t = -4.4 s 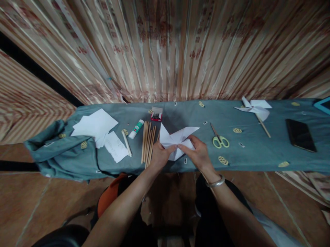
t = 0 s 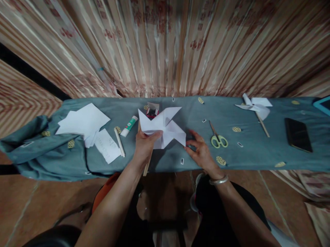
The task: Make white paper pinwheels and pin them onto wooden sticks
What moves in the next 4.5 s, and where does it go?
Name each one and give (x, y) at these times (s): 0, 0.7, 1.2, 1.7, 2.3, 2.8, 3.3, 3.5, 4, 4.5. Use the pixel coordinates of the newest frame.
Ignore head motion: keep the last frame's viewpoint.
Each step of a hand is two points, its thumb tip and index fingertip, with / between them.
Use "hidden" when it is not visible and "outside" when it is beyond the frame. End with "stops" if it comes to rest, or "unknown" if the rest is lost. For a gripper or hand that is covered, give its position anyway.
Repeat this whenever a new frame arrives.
white paper pinwheel: (164, 129) (168, 130) (169, 132) (177, 140) (177, 141) stops
small metal thumbtack: hidden hidden (201, 143) (180, 146) (180, 146) (180, 147) stops
left hand: (165, 131)/(155, 121) (169, 132)/(164, 127) (169, 134)/(163, 129) (179, 143)/(175, 139) (180, 145)/(177, 142) (180, 146)/(177, 142) (180, 147)/(178, 142) stops
right hand: (185, 147)/(183, 147) (184, 145)/(184, 150) (201, 145)/(199, 146) (184, 148)/(181, 149) (183, 148)/(181, 149) (183, 149)/(181, 150) (183, 149)/(182, 150) stops

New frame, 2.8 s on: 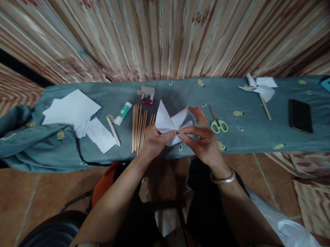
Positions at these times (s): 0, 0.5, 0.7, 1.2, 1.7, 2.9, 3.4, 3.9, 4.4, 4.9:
left hand: (177, 132)/(174, 128) (177, 133)/(174, 127) (178, 133)/(174, 127) (178, 133)/(175, 128) (179, 135)/(175, 130) (181, 137)/(176, 126) (181, 136)/(176, 128) (180, 135)/(175, 123) (181, 136)/(174, 122) (182, 137)/(177, 127)
right hand: (180, 135)/(179, 136) (180, 135)/(179, 136) (180, 135)/(179, 137) (180, 135)/(180, 138) (180, 137)/(180, 139) (180, 136)/(182, 131) (179, 136)/(202, 106) (178, 135)/(197, 109) (179, 137)/(180, 131) (181, 138)/(183, 135)

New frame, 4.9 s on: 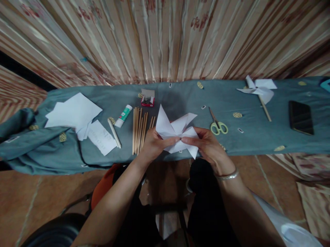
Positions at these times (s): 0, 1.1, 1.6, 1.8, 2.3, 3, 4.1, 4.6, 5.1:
left hand: (182, 139)/(177, 129) (179, 137)/(176, 132) (178, 137)/(175, 132) stops

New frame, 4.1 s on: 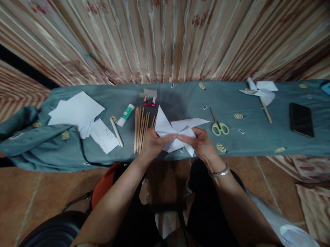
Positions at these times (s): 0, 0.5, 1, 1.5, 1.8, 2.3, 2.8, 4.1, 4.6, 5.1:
left hand: (178, 136)/(174, 131) (178, 136)/(174, 132) (178, 136)/(174, 131) (178, 136)/(174, 131) (178, 136)/(174, 131) (180, 135)/(174, 127) (180, 136)/(173, 125) (179, 137)/(176, 130) stops

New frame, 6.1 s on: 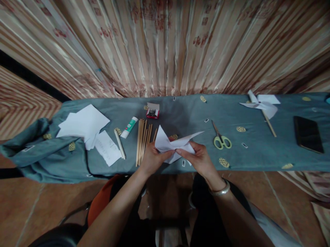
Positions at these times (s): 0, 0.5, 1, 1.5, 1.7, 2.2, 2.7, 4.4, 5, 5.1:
white paper pinwheel: (175, 147) (176, 149) (176, 156) (183, 145) (186, 145) (190, 153) (194, 166) (201, 178) (188, 154) (187, 155)
wooden stick: (155, 136) (155, 136) (155, 136) (155, 136) (155, 136) (151, 154) (166, 149) (190, 165) (174, 192) (173, 198)
left hand: (176, 151)/(174, 141) (176, 153)/(174, 145) (174, 157)/(175, 151) (165, 149)/(163, 136) (157, 142)/(159, 135) (153, 143)/(156, 134) (167, 149)/(169, 146) (187, 171)/(186, 169) (187, 170)/(183, 166) (187, 171)/(184, 166)
right hand: (176, 151)/(173, 146) (178, 153)/(177, 150) (180, 158)/(176, 156) (187, 149)/(185, 146) (191, 150)/(190, 146) (197, 158)/(195, 154) (200, 169)/(195, 168) (207, 174)/(202, 170) (190, 156)/(190, 155) (189, 157)/(189, 156)

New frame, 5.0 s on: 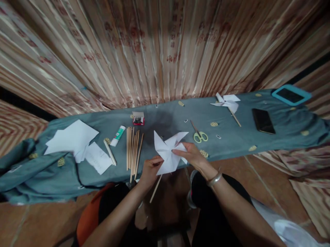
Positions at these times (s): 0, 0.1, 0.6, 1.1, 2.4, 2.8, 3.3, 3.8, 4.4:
white paper pinwheel: (171, 151) (170, 152) (165, 163) stops
wooden stick: (158, 182) (159, 189) (162, 210) (161, 207) (160, 208) (159, 207) (159, 205) (163, 200) (156, 200)
left hand: (170, 164)/(169, 162) (170, 165)/(169, 162) (169, 177)/(167, 175) (169, 178)/(166, 177) (170, 178)/(166, 178) (170, 179)/(166, 177) (167, 189)/(168, 185) (171, 187)/(171, 184) (166, 186)/(167, 185)
right hand: (171, 152)/(173, 152) (171, 153)/(173, 153) (167, 163)/(170, 161) (168, 161)/(168, 160) (167, 163)/(166, 159) stops

